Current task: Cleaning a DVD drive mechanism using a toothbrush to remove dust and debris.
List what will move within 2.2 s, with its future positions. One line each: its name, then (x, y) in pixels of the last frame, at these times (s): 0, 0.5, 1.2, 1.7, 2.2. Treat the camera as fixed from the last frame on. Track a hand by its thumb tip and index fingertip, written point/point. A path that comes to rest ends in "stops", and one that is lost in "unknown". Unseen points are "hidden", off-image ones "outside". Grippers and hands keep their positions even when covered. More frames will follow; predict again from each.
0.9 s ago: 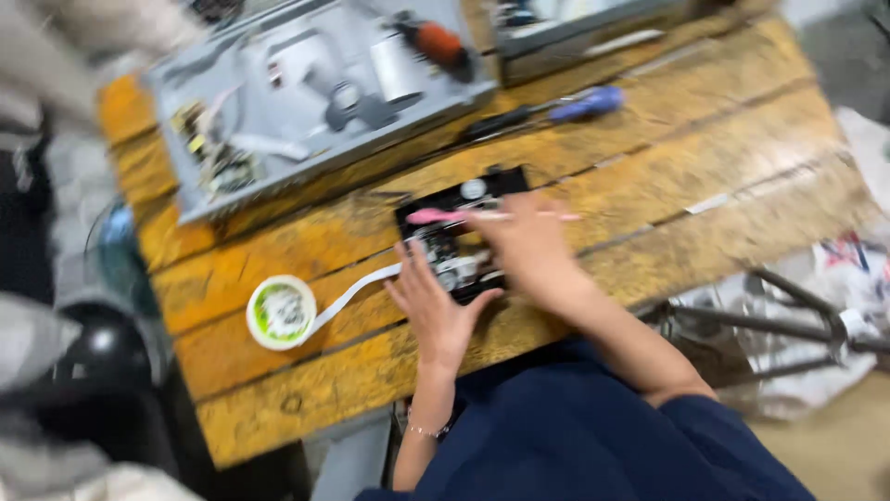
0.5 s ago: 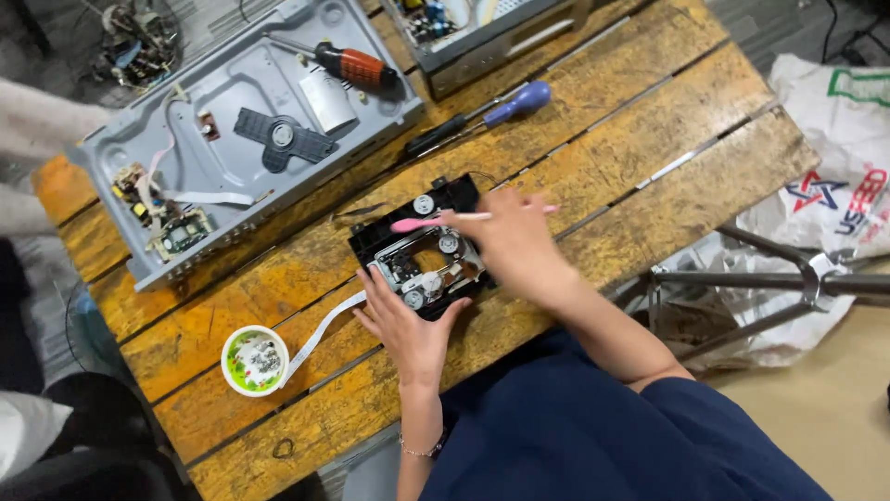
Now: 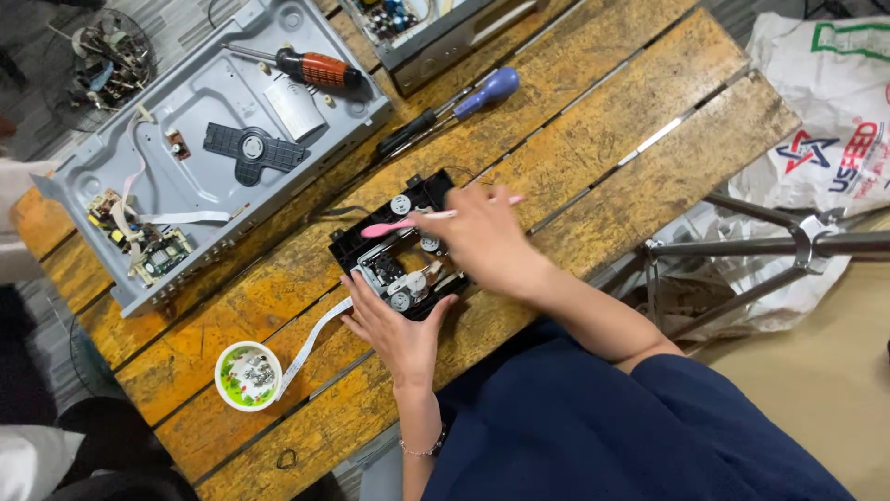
right hand: (449, 227)/(415, 225) (455, 226)/(420, 230) (431, 233)/(401, 225) (487, 224)/(432, 207) (475, 216)/(431, 214)

